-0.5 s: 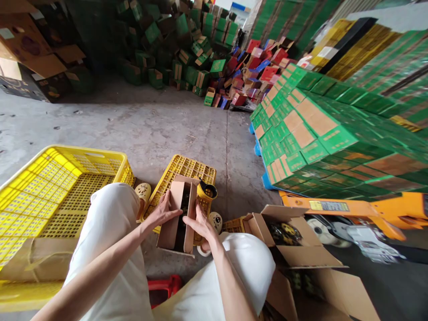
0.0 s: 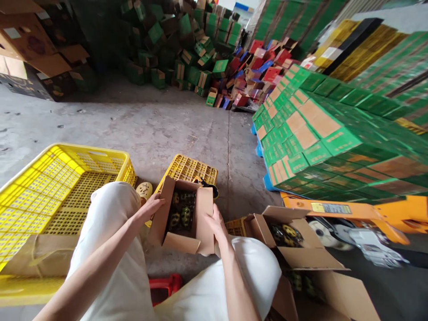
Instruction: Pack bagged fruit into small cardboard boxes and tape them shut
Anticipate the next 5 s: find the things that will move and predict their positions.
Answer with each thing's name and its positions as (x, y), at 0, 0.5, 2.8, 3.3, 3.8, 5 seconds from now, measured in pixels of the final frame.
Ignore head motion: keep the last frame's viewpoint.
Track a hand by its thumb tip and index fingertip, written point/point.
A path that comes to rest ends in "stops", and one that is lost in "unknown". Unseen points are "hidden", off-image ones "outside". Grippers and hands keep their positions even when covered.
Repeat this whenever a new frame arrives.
small cardboard box: (183, 216) (180, 216) (187, 218) (190, 213) (192, 208) (191, 210)

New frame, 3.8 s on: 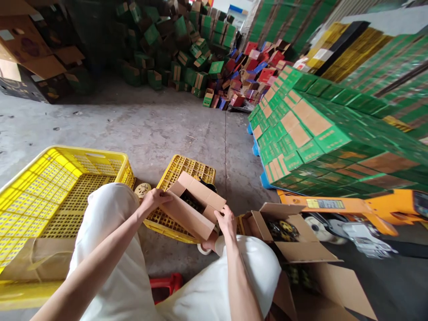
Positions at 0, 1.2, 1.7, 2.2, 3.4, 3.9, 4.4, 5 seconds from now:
left hand: (170, 197)/(165, 197) (176, 194)/(173, 186) (173, 197)/(173, 191) (175, 195)/(172, 190) unknown
right hand: (216, 211)/(220, 203) (211, 209)/(219, 202) (210, 210)/(218, 202) (211, 208)/(211, 204) unknown

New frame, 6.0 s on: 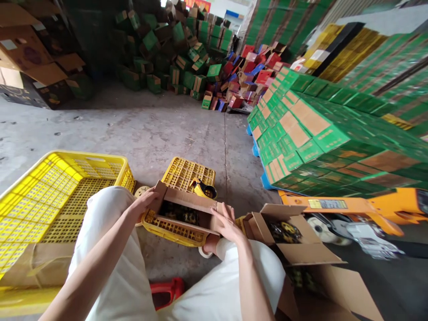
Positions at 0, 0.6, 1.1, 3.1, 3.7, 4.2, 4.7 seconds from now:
left hand: (162, 196)/(163, 191) (161, 196)/(162, 192) (163, 192)/(164, 190) (182, 210)/(167, 190) (186, 213)/(169, 192) (183, 215)/(169, 190) (166, 200)/(166, 180)
right hand: (220, 228)/(212, 210) (210, 221)/(211, 209) (209, 222)/(211, 209) (183, 224)/(195, 202) (177, 223)/(194, 200) (194, 212)/(201, 197) (207, 210)/(212, 198)

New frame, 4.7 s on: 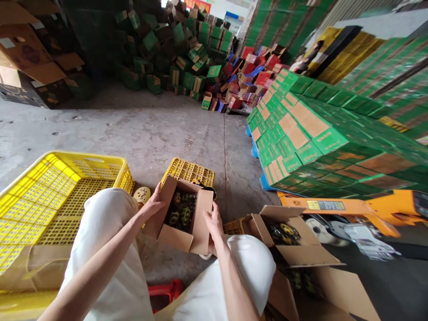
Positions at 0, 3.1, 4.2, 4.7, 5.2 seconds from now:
bagged green and yellow fruit: hidden (202, 221) hidden (209, 209) (212, 219)
left hand: (165, 201)/(165, 181) (171, 199)/(176, 193) (168, 191)/(180, 192) unknown
right hand: (207, 211)/(212, 200) (215, 208)/(198, 210) unknown

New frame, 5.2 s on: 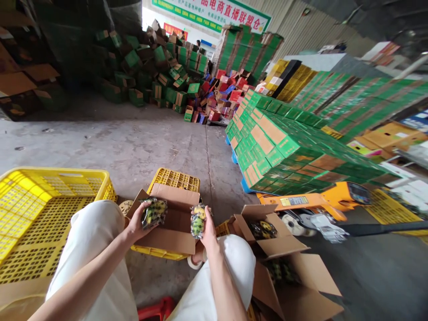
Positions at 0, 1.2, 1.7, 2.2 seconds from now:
bagged green and yellow fruit: (154, 213) hidden (164, 213) (159, 212)
bagged green and yellow fruit: (198, 221) (187, 207) (191, 208) (180, 220)
right hand: (205, 205)/(197, 210) (191, 203)/(187, 200) (201, 201)/(193, 201) (183, 214)/(185, 201)

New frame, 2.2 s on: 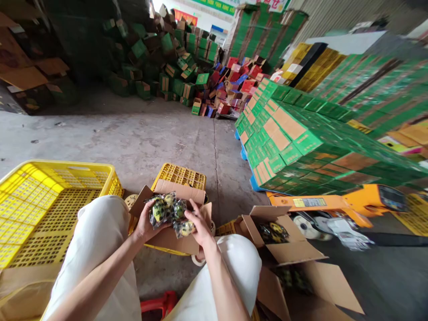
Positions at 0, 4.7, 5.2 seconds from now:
left hand: (157, 202)/(163, 201) (157, 198)/(170, 197) (149, 194)/(168, 194)

